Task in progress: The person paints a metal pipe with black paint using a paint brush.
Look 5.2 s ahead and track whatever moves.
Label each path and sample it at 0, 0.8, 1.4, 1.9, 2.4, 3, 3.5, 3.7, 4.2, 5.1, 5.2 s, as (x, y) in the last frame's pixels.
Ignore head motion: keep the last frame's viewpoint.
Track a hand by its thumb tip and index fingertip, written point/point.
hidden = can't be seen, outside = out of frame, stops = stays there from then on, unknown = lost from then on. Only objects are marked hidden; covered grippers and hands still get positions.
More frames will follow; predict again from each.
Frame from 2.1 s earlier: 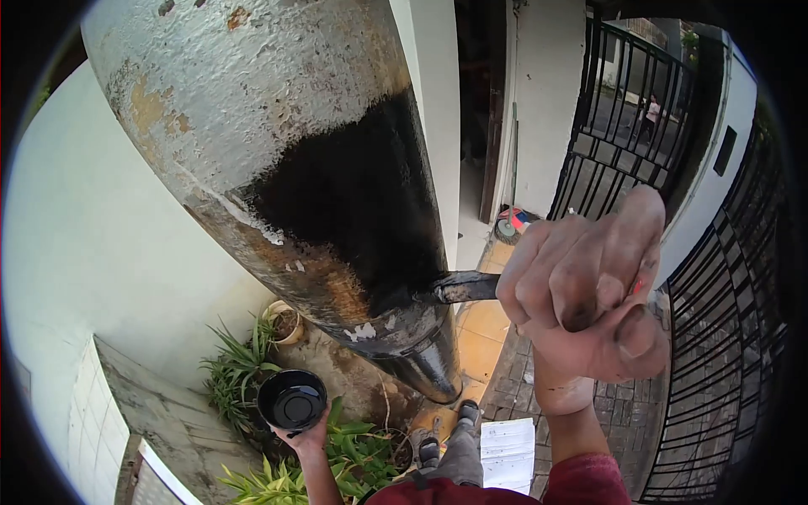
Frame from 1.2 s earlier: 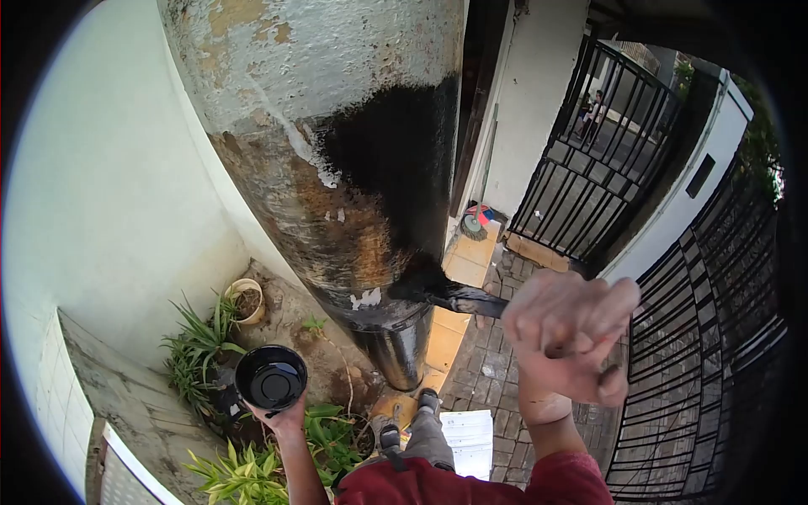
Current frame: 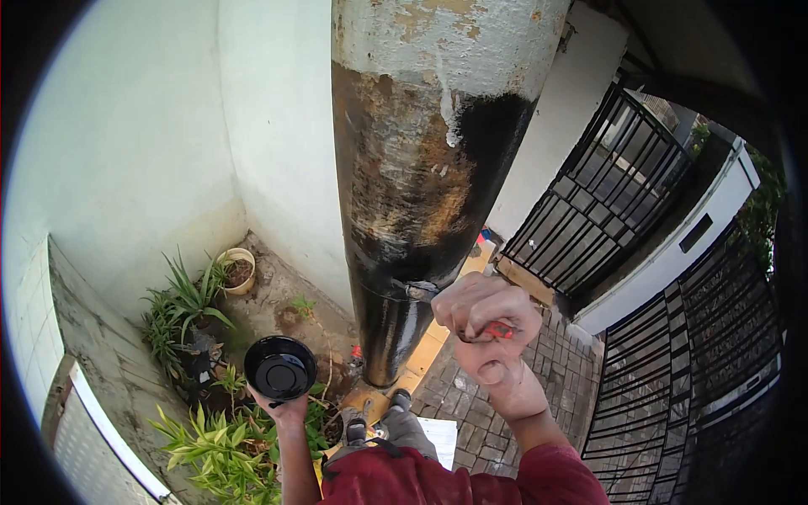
paint brush: (424, 292) (360, 365) (337, 385) (366, 378) (425, 370) (513, 290) (572, 243) (563, 271) (578, 253) (545, 263) (493, 315)
black plastic paint bowl: (280, 369) (292, 385) (332, 390) (324, 389) (346, 388) (367, 369) (341, 366) (323, 365) (286, 369) stops
left hand: (246, 378)/(264, 355) (258, 387)/(271, 370) (294, 386)/(317, 369) (282, 389)/(304, 369) (301, 387)/(325, 365) (323, 368)/(352, 345) (298, 368)/(330, 343) (283, 370)/(313, 344) (250, 378)/(274, 352) (251, 379)/(274, 356) (251, 381)/(276, 359)
right hand: (502, 392)/(480, 337) (474, 357)/(455, 342) (343, 374)/(348, 373) (414, 330)/(410, 344) (488, 339)/(477, 348) (601, 307)/(582, 313) (699, 336)/(672, 321) (594, 459)/(582, 404) (625, 429)/(598, 342) (599, 462)/(584, 365) (557, 430)/(530, 381)

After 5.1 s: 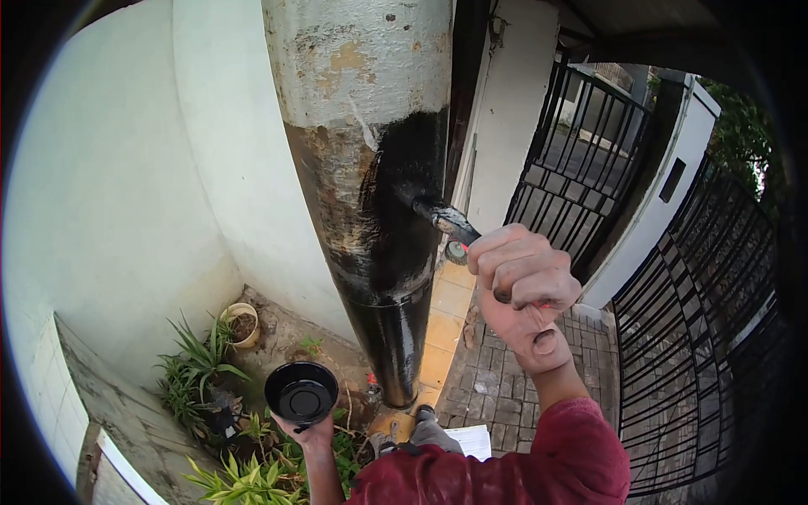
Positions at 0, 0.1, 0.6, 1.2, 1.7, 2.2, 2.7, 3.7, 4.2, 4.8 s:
paint brush: (452, 223) (443, 283) (516, 188) (542, 188) (499, 196) (412, 272) (367, 290) (465, 286) (432, 307) (472, 291)
black plastic paint bowl: (302, 394) (302, 396) (311, 390) (314, 377) (308, 376) (299, 378) (280, 398) (328, 351) (326, 358) (325, 362)
left hand: (271, 406)/(288, 381) (271, 407)/(290, 383) (276, 401)/(297, 375) (280, 386)/(303, 362) (275, 387)/(296, 362) (268, 387)/(286, 363) (251, 412)/(265, 386) (299, 353)/(321, 335) (300, 357)/(321, 344) (299, 363)/(322, 342)
right hand: (556, 373)/(523, 299) (526, 365)/(497, 334) (635, 295)/(587, 250) (628, 319)/(574, 252) (606, 321)/(547, 256) (490, 339)/(463, 315) (419, 376)/(407, 343) (509, 350)/(498, 344) (462, 372)/(468, 362) (546, 349)/(514, 340)

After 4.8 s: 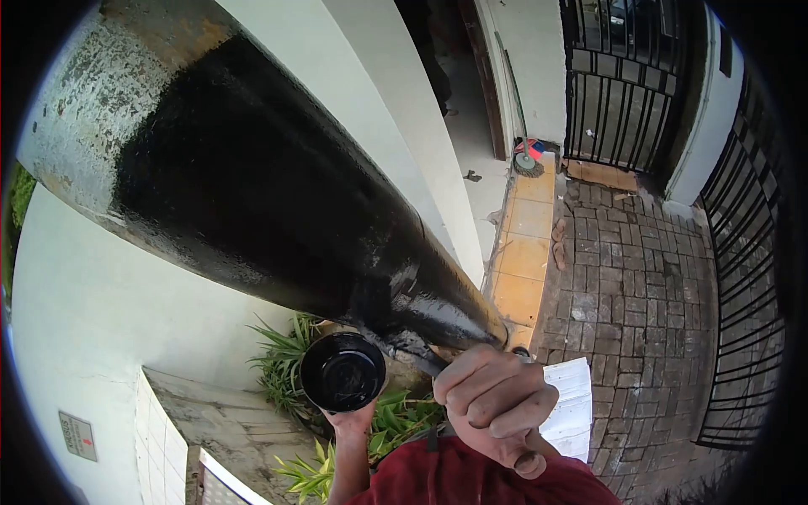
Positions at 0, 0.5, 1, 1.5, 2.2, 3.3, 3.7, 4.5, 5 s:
paint brush: (410, 346) (431, 275) (440, 250) (459, 258) (374, 390) (373, 366) (345, 379) (241, 411) (299, 388)
black plastic paint bowl: (342, 372) (331, 381) (326, 378) (311, 367) (313, 372) (309, 393) (315, 395) (325, 404) (328, 401)
left hand: (315, 379)/(332, 354) (308, 388)/(328, 365) (305, 389)/(325, 363) (290, 382)/(310, 355) (290, 386)/(308, 359) (288, 410)/(304, 382) (295, 414)/(305, 384) (303, 422)/(311, 393) (308, 415)/(322, 387)
right hand: (535, 472)/(492, 432) (602, 426)/(531, 361) (632, 354)/(556, 314) (619, 384)/(570, 328) (494, 502)/(462, 444) outside/(442, 454) (401, 503)/(409, 465) outside/(315, 479) (302, 445)/(304, 434)

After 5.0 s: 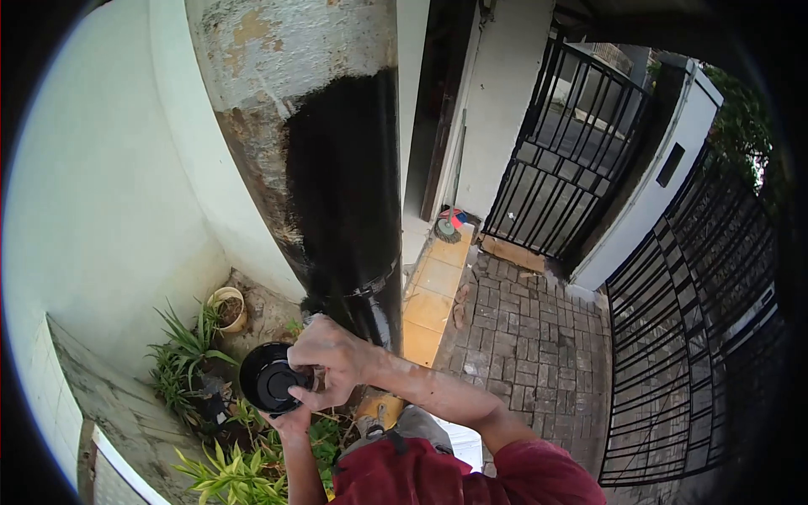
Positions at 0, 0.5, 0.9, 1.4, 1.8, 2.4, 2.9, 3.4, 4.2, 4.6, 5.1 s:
paint brush: (313, 323) (393, 387) (418, 378) (448, 359) (442, 316) (454, 365) (460, 379) (455, 336) (483, 316) (493, 347) (451, 360)
black plastic paint bowl: (274, 377) (353, 395) (381, 379) (399, 370) (418, 347) (423, 377) (428, 370) (426, 335) (450, 335) (447, 349) (416, 352)
left hand: (251, 390)/(270, 363) (329, 388)/(360, 375) (355, 365)/(382, 357) (369, 359)/(393, 354) (386, 334)/(411, 327) (396, 356)/(424, 353) (393, 348)/(424, 343) (400, 322)/(425, 317) (420, 320)/(447, 316) (416, 338)/(442, 332) (378, 340)/(409, 326)
right hand: (299, 384)/(307, 369) (426, 381)/(405, 386) (430, 379)/(427, 369) (463, 361)/(459, 359) (454, 338)/(451, 313) (467, 356)/(468, 343) (477, 365)/(482, 364) (475, 339)/(478, 341) (483, 332)/(491, 324) (533, 340)/(538, 351) (496, 339)/(501, 334)

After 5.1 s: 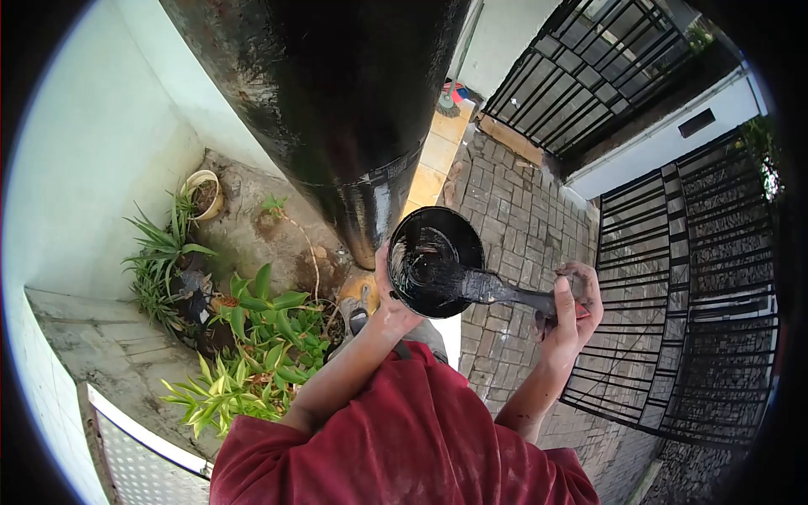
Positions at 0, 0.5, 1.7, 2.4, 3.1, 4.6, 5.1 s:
paint brush: (492, 289) (430, 253) (410, 262) (408, 273) (417, 274) (519, 149) (523, 132)
black plastic paint bowl: (436, 261) (358, 277) (320, 275) (311, 278) (313, 280) (238, 267) (207, 241)
left hand: (385, 241)/(428, 226) (311, 270)/(347, 247) (278, 282)/(307, 255) (268, 285)/(295, 257) (272, 286)/(299, 256) (216, 280)/(237, 248) (190, 256)/(199, 223)
right hand: (558, 276)/(561, 266) (506, 273)/(475, 261) (436, 311)/(446, 290) (427, 315)/(431, 314) (437, 309)/(450, 296) (548, 193)/(525, 200) (546, 162)/(530, 179)

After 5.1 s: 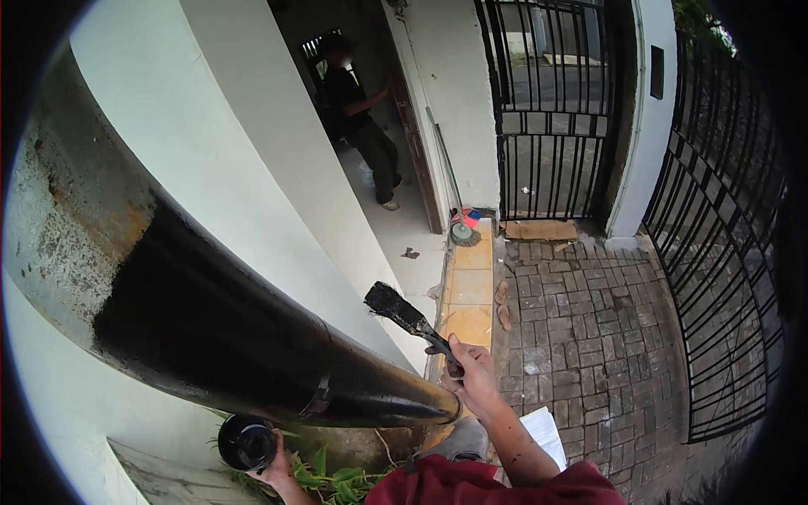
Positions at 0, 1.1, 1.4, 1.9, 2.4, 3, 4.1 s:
paint brush: (417, 323) (421, 307) (413, 354) (381, 389) (386, 386) (382, 396) (391, 401)
black plastic paint bowl: (247, 443) (233, 457) (237, 455) (241, 465) (244, 465) (260, 460) hidden
left hand: (237, 452)/(240, 432) (225, 466)/(226, 443) (227, 461)/(233, 438) (230, 469)/(237, 448) (234, 470)/(241, 449) (247, 460)/(255, 443) (253, 456)/(263, 440)
right hand: (454, 337)/(442, 362) (455, 323)/(451, 353) (444, 375)/(447, 396) (406, 411)/(420, 406) (413, 411)/(429, 405) (405, 418)/(421, 404) (410, 408)/(432, 402)

